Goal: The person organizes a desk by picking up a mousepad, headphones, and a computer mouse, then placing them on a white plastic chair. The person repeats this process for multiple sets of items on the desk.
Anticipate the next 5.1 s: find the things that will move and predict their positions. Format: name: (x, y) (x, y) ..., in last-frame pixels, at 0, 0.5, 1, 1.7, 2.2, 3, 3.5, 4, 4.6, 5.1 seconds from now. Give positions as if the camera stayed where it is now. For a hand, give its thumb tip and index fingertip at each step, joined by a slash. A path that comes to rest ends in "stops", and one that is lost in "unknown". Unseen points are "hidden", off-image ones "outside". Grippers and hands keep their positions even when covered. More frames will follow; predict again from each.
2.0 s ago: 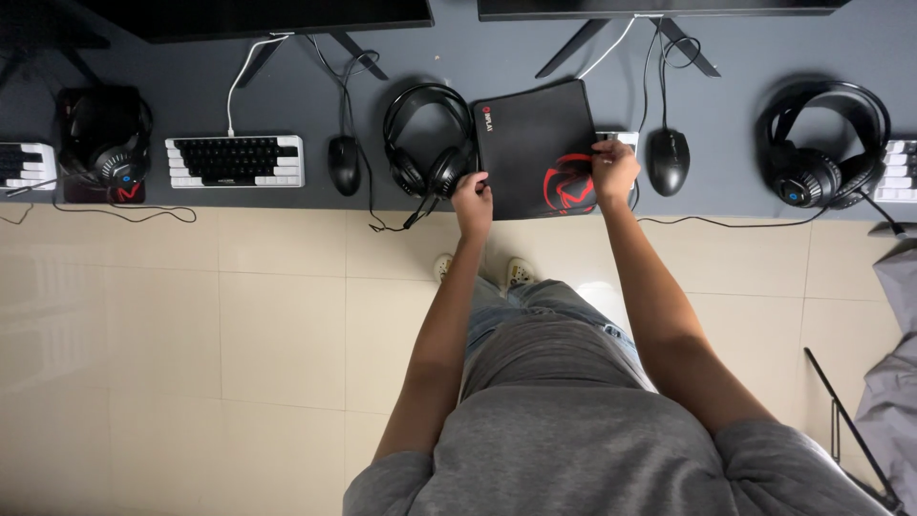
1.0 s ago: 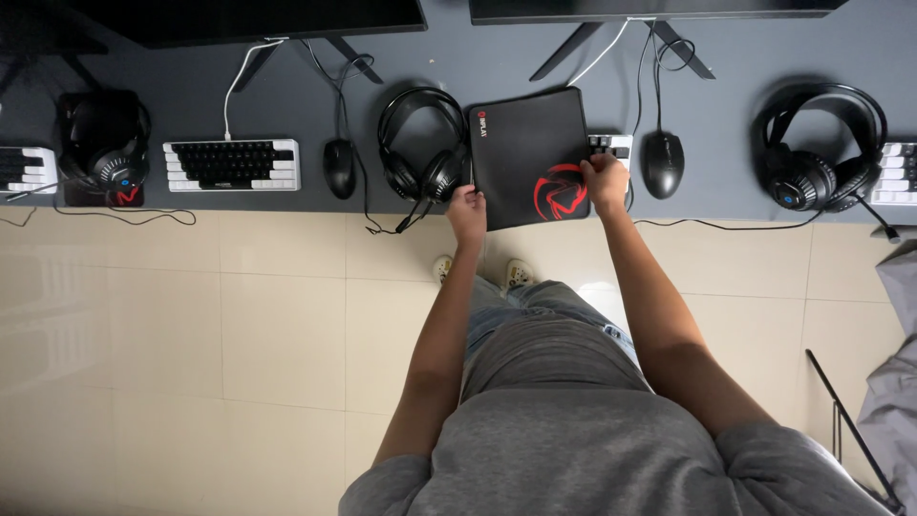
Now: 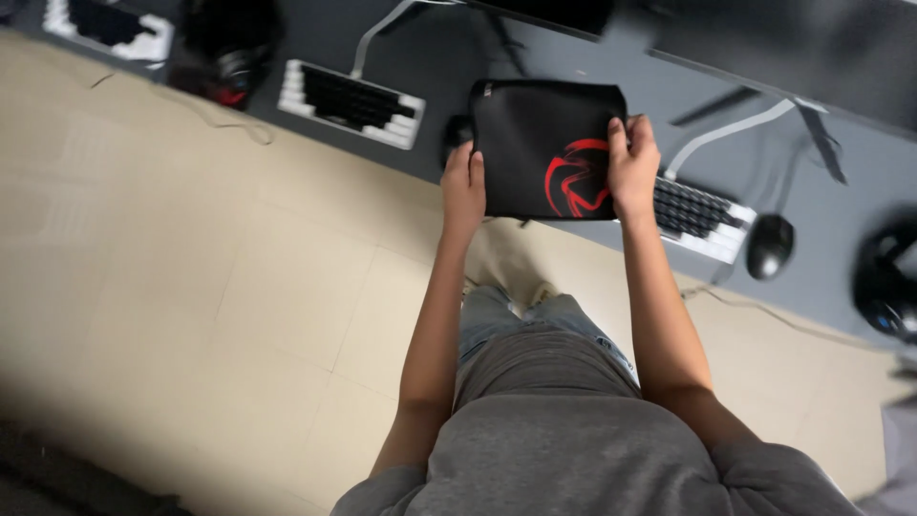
black mousepad with red logo: (547, 151) (385, 182) (519, 211) (791, 227) (766, 235) (794, 230) stops
black headset with microphone: (232, 40) (232, 40) (232, 40) (232, 40) (232, 40) (232, 40) (668, 166) (668, 166) (688, 174) (678, 170)
left hand: (477, 153)/(479, 141) (326, 204)/(328, 193) (459, 235)/(457, 219) (723, 240)/(715, 217) (707, 255)/(704, 233) (764, 233)/(772, 214) (602, 185)/(602, 168) (645, 210)/(615, 171) (662, 217)/(634, 178) (629, 216)/(614, 193)
right hand: (618, 120)/(624, 137) (426, 137)/(441, 145) (570, 176)/(582, 184) (860, 226)/(872, 216) (809, 252)/(818, 242) (757, 246)/(784, 218) (657, 223)/(705, 175) (661, 218)/(703, 178) (689, 232)/(725, 186) (760, 217)/(777, 179)

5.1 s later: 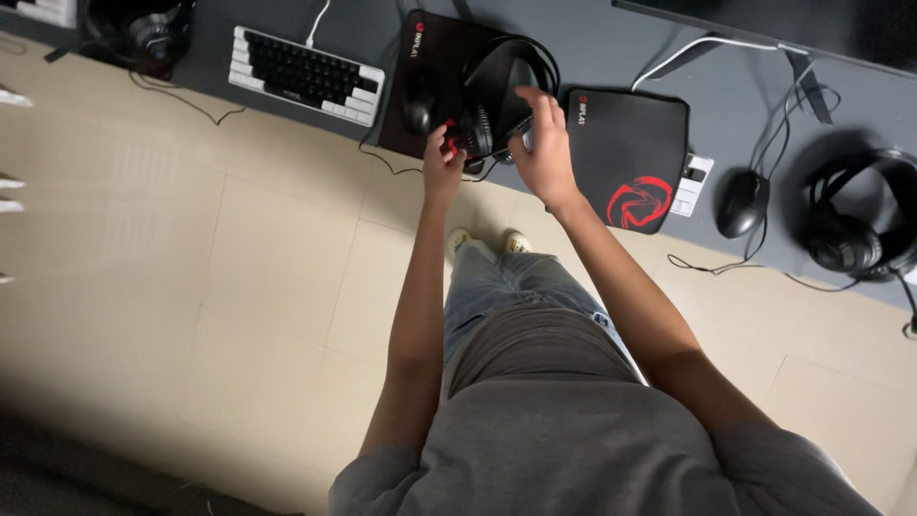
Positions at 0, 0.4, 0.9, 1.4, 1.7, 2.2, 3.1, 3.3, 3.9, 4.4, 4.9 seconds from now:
purplish-black mousepad with red logo: (447, 89) (447, 89) (452, 86) (450, 71) (447, 72) (424, 60) (337, 30) (330, 24) (360, 24) (492, 78) (627, 167)
black wired computer mouse: (418, 105) (418, 105) (418, 93) (424, 82) (428, 86) (418, 82) (418, 86) (419, 86) (423, 96) (427, 104) (427, 104)
left hand: (464, 149)/(446, 125) (420, 145)/(405, 128) (413, 128)/(406, 110) (428, 96)/(427, 94) (420, 105)/(420, 97) (406, 108)/(411, 79) (359, 80)/(360, 36) (353, 81)/(354, 35) (345, 70)/(345, 8) (440, 104)/(448, 61) (570, 173)/(585, 145)
right hand: (522, 134)/(522, 90) (401, 160)/(390, 120) (409, 142)/(416, 104) (411, 117)/(416, 83) (411, 114)/(421, 87) (408, 107)/(424, 76) (403, 104)/(421, 77) (403, 105)/(422, 78) (411, 94)/(418, 79) (567, 127)/(577, 101) (690, 196)/(696, 175)

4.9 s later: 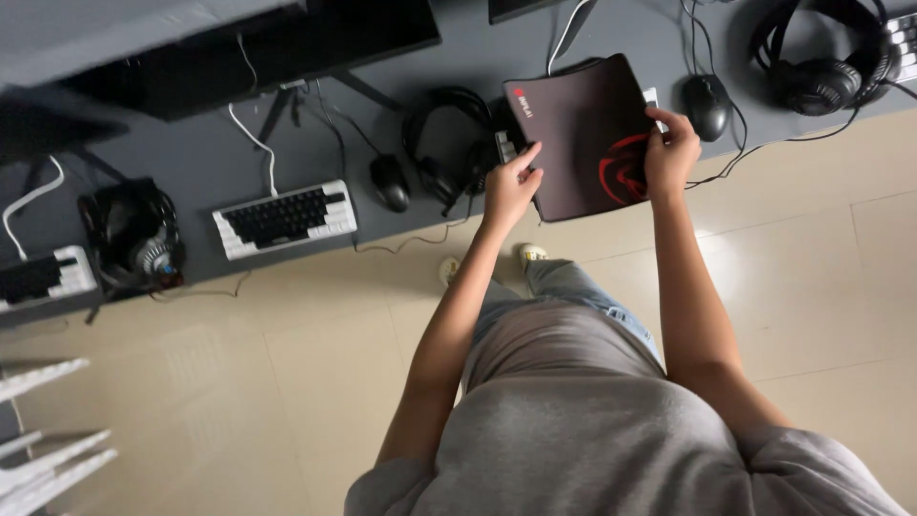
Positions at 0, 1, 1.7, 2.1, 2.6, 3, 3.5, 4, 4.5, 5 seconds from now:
purplish-black mousepad with red logo: (585, 139) (579, 132) (574, 134) (570, 138) (578, 149) (523, 152) (336, 271) (281, 324) (272, 248) (286, 212)
left hand: (540, 171)/(539, 142) (531, 171)/(519, 156) (529, 177)/(518, 167) (529, 179)/(515, 172) (520, 154)/(512, 143) (467, 165)/(456, 144) (295, 305)/(284, 289) (255, 357)/(248, 342) (242, 278)/(233, 270) (244, 236)/(239, 229)
right hand: (656, 129)/(650, 110) (642, 128)/(640, 110) (630, 134)/(638, 122) (630, 122)/(635, 122) (633, 115)/(633, 117) (582, 113)/(580, 108) (374, 227)/(374, 217) (299, 283)/(298, 273) (308, 220)/(310, 212) (332, 200)/(334, 192)

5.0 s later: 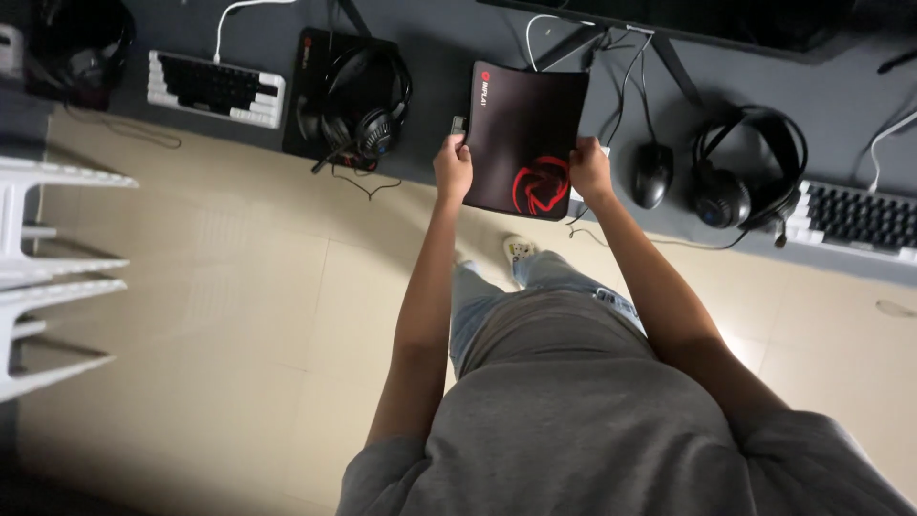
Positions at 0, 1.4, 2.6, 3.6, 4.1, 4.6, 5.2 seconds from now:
purplish-black mousepad with red logo: (524, 140) (507, 134) stops
black mousepad with red logo: (341, 100) (341, 100) (341, 100) (353, 93) (352, 87) (291, 62) (217, 74)
black headset with microphone: (364, 103) (358, 98) (410, 106) (409, 99) stops
black wired computer mouse: (308, 118) (308, 118) (308, 118) (311, 102) (321, 97) (334, 87) (324, 89)
left hand: (465, 143)/(462, 134) (325, 76)/(323, 61) (380, 132)/(372, 101) (304, 126)/(296, 114) (309, 118)/(309, 97) (261, 96)/(264, 66) (192, 96)/(190, 59)
right hand: (576, 150)/(580, 144) (382, 132)/(394, 100) (409, 130)/(428, 107) (282, 124)/(278, 87) (309, 117)/(316, 81) (320, 101)/(335, 70) (311, 109)/(327, 77)

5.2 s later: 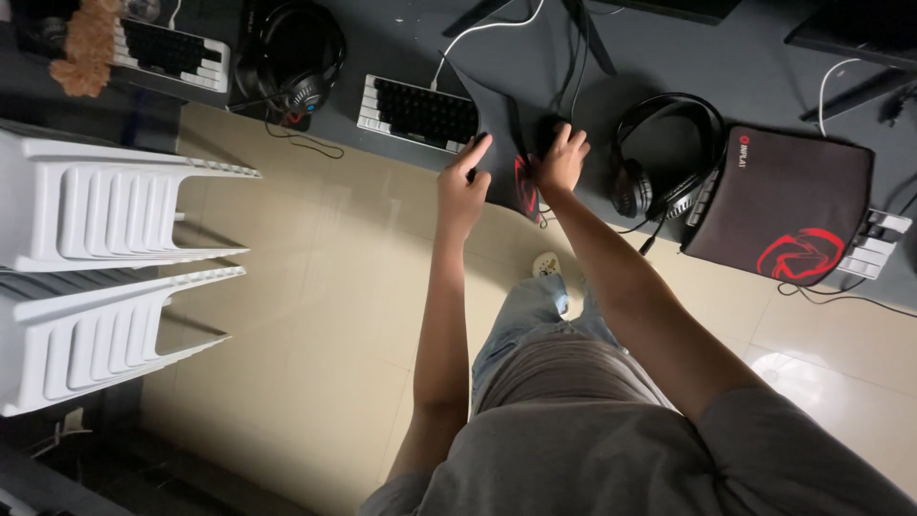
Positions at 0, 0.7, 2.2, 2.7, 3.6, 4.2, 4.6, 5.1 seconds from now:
black mousepad with red logo: (497, 143) (528, 153) (786, 213) (776, 210) (755, 206) (793, 221) (648, 204) (464, 240)
left hand: (480, 172)/(487, 134) (513, 187)/(519, 135) (697, 230)/(713, 205) (683, 233)/(676, 219) (691, 217)/(673, 211) (724, 218)/(709, 196) (575, 220)/(566, 201) (407, 262)/(407, 249)
right hand: (532, 158)/(562, 128) (555, 148)/(558, 141) (837, 237)/(852, 208) (832, 243)/(851, 223) (810, 224)/(822, 224) (892, 200)/(880, 200) (736, 168)/(730, 173) (516, 199)/(520, 201)

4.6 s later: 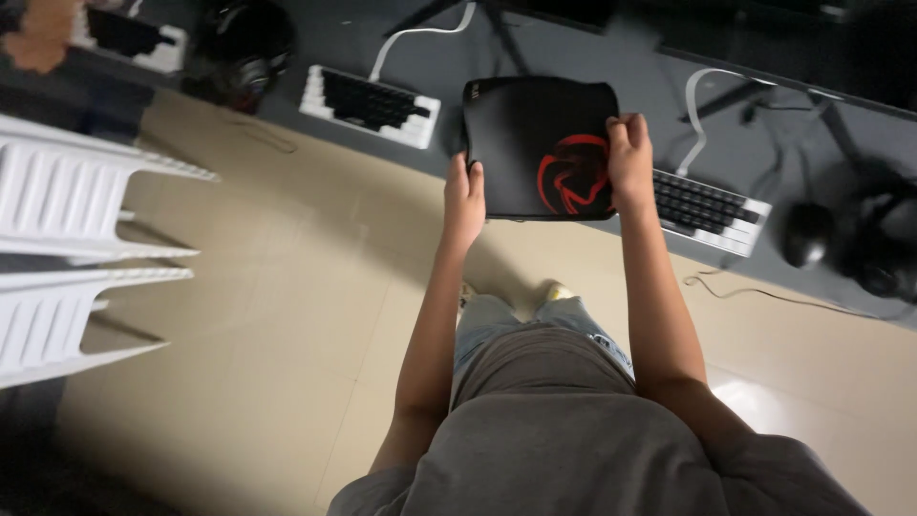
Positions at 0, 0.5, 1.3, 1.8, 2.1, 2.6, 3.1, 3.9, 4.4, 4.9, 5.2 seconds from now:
black mousepad with red logo: (542, 149) (383, 185) (347, 110) (382, 99) (387, 102) (384, 92) stops
black headset with microphone: (244, 52) (244, 52) (244, 52) (244, 52) (244, 52) (244, 52) (243, 36) (276, 46) (263, 36) stops
left hand: (478, 162)/(473, 149) (326, 206)/(329, 199) (305, 136)/(297, 126) (341, 118)/(336, 100) (339, 120)/(336, 104) (318, 91)/(319, 81) (189, 17)/(194, 7) (255, 79)/(244, 48) (246, 73)/(241, 52) (222, 68)/(212, 55) (218, 72)/(206, 59)
right hand: (614, 119)/(611, 125) (430, 148)/(434, 151) (384, 80)/(387, 81) (418, 94)/(425, 89) (432, 115)/(436, 106) (366, 77)/(370, 47) (257, 73)/(250, 37) (251, 80)/(257, 48) (235, 37)/(235, 8) (146, 43)/(151, 34) (175, 52)/(174, 27)

